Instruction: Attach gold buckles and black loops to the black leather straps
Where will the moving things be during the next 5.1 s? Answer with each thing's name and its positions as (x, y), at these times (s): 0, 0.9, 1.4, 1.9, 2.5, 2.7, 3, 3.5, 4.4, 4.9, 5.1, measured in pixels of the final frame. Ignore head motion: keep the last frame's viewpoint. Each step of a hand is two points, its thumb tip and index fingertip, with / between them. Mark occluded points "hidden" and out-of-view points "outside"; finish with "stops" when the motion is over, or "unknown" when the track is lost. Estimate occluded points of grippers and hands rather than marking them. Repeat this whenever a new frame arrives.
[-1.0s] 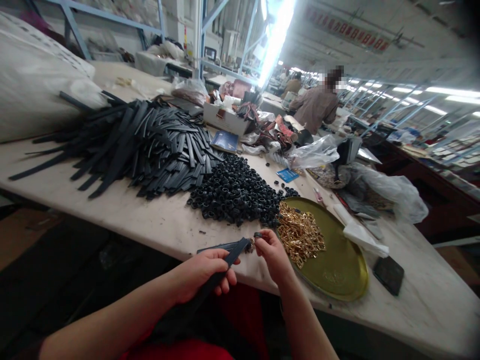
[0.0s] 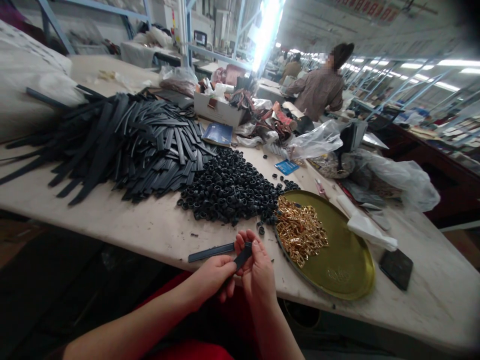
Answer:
black leather strap: (237, 263) (235, 281) (245, 273) (244, 253) (233, 258) (243, 256) (232, 268) (242, 258) (244, 277) (237, 265) (232, 252)
black keeper loop: (248, 247) (249, 270) (244, 273) hidden hidden hidden hidden hidden hidden hidden hidden
gold buckle: hidden hidden hidden hidden (285, 222) (274, 237) (249, 256) (236, 258) (234, 275) hidden hidden
left hand: (240, 262)/(241, 275) (232, 289)/(232, 301) (240, 281)/(238, 291) (248, 261)/(246, 256) (238, 263)/(233, 274) (243, 262)/(240, 274) (235, 275)/(238, 280) (239, 265)/(236, 273) (244, 285)/(230, 290) (239, 272)/(236, 276) (236, 257)/(232, 264)
right hand: (255, 240)/(251, 234) (256, 270)/(253, 267) (248, 270)/(249, 260) (261, 253)/(263, 239) (287, 223)/(291, 227) (276, 238)/(276, 231) (249, 262)/(249, 251) (243, 259)/(242, 257) (242, 283)/(237, 277) (262, 232)/(263, 235) (258, 235)/(260, 236)

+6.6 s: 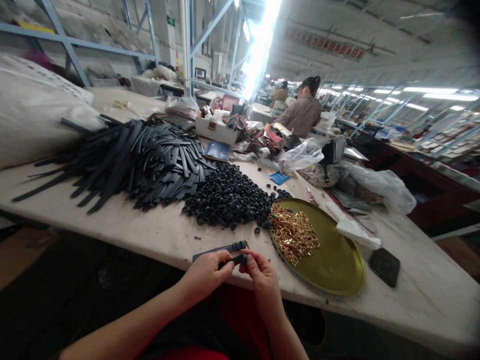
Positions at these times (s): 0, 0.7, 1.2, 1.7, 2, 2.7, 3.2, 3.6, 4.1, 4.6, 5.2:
black leather strap: (234, 261) (232, 262) (235, 262) (231, 280) (231, 286) (231, 279) (235, 277) (236, 280) (223, 247) (215, 253) (215, 253)
gold buckle: hidden hidden (231, 253) (236, 276) (243, 286) hidden hidden hidden hidden hidden hidden
black keeper loop: (244, 259) (237, 258) (238, 256) (238, 285) (237, 297) hidden hidden hidden hidden hidden hidden
black leather strap: hidden hidden hidden hidden hidden hidden hidden hidden hidden (170, 184) (151, 220)
left hand: (233, 263)/(235, 272) (234, 259)/(237, 268) (232, 256)/(234, 249) (232, 279)/(225, 276) (235, 290)/(231, 291) (235, 272)/(236, 274) (238, 272)/(238, 272) (240, 284)/(239, 285) (226, 240)/(225, 244) (177, 186)/(172, 187) (164, 198)/(160, 195)
right hand: (247, 256)/(241, 253) (240, 256)/(236, 250) (245, 253)/(236, 251) (237, 278)/(234, 283) (240, 287)/(240, 293) (236, 271)/(235, 274) (238, 272)/(238, 272) (242, 276)/(235, 267) (234, 237)/(234, 240) (234, 238)/(234, 234) (253, 231)/(253, 226)

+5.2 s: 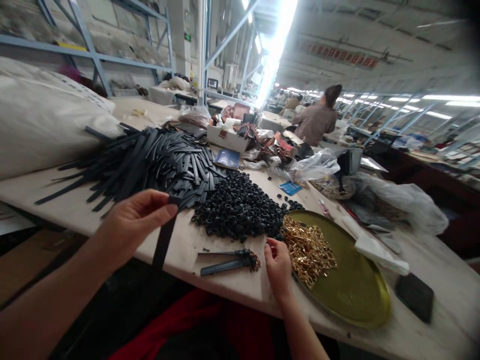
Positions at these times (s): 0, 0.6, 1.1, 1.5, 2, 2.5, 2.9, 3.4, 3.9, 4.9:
black leather strap: (165, 235) (213, 310) (223, 271) (230, 237) (220, 339) (238, 280) (243, 280) (243, 280) (242, 303) (252, 270)
black keeper loop: (267, 243) (268, 252) (262, 261) (253, 277) (255, 277) (257, 276) (255, 276) (263, 279) (249, 300) hidden
left hand: (179, 212)/(174, 207) (229, 298)/(228, 300) (234, 254)/(238, 247) (236, 234)/(240, 229) (240, 289)/(246, 294) (245, 280)/(245, 294) (241, 281)/(236, 297) (244, 283)/(236, 300) (242, 305)/(233, 325) (253, 270)/(249, 283)
right hand: (266, 245)/(265, 240) (265, 249)/(264, 249) (264, 253)/(261, 256) (254, 268)/(245, 265) (262, 295)/(259, 297) (261, 274)/(256, 267) (256, 278)/(251, 271) (265, 279)/(263, 277) (252, 303)/(251, 294) (296, 256)/(296, 259)

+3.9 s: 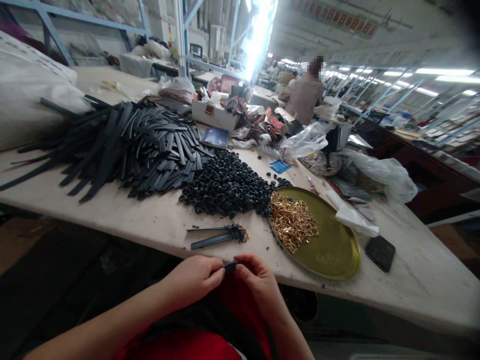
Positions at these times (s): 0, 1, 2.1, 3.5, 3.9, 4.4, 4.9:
black leather strap: (227, 268) (238, 240) (225, 240) (231, 264) (232, 260) (232, 255) (235, 264)
gold buckle: hidden (280, 227) (234, 242) (231, 262) (230, 260) (229, 255) (230, 264)
left hand: (226, 270)/(219, 286) (239, 240)/(235, 252) (237, 242)/(234, 250) (230, 272)/(230, 277) (235, 264)/(229, 274) (235, 258)/(229, 271) (235, 268)/(228, 280)
right hand: (236, 267)/(236, 260) (280, 227)/(281, 230) (238, 242)/(237, 249) (235, 265)/(237, 264) (238, 259)/(235, 262) (240, 254)/(237, 259) (244, 256)/(240, 263)

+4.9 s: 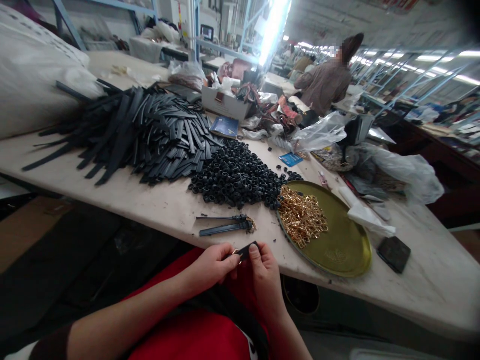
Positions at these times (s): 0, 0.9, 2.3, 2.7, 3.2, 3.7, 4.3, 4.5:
black leather strap: (243, 252) (245, 237) (240, 232) (238, 227) (239, 223) (241, 241) (239, 246) (237, 244)
gold buckle: (239, 252) (240, 235) hidden hidden hidden hidden hidden (233, 244)
black keeper loop: hidden hidden (250, 232) (245, 227) (245, 221) (247, 239) (241, 245) (240, 244)
left hand: (244, 256)/(236, 267) (248, 240)/(244, 240) (236, 236)/(233, 242) (236, 230)/(236, 237) (236, 226)/(237, 233) (238, 244)/(239, 253) (240, 249)/(245, 254) (235, 249)/(240, 241)
right hand: (253, 246)/(248, 251) (258, 231)/(250, 243) (253, 228)/(248, 228) (250, 224)/(245, 224) (248, 223)/(249, 221) (251, 239)/(248, 233) (245, 244)/(244, 240) (245, 242)/(244, 239)

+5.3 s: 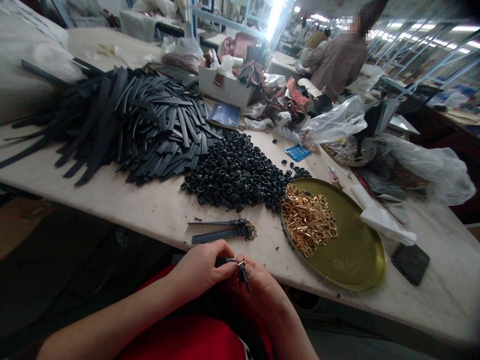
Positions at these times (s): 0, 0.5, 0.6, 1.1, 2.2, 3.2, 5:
black leather strap: (234, 264) (231, 281) (229, 291) (227, 301) (225, 290) (225, 304) (229, 241)
gold buckle: (241, 263) (254, 278) (252, 287) hidden hidden hidden hidden
black keeper loop: (242, 274) (234, 282) (229, 293) (229, 304) (226, 292) hidden hidden
left hand: (238, 262)/(231, 263) (231, 293)/(234, 288) (230, 302)/(233, 295) (230, 318)/(231, 306) (233, 297)/(232, 287) (222, 316)/(220, 322) (151, 197)/(128, 205)
right hand: (242, 264)/(237, 270) (240, 274)/(247, 268) (236, 286)/(240, 278) (234, 299)/(238, 297) (230, 290)/(231, 290) (237, 306)/(230, 295) (260, 233)/(260, 222)

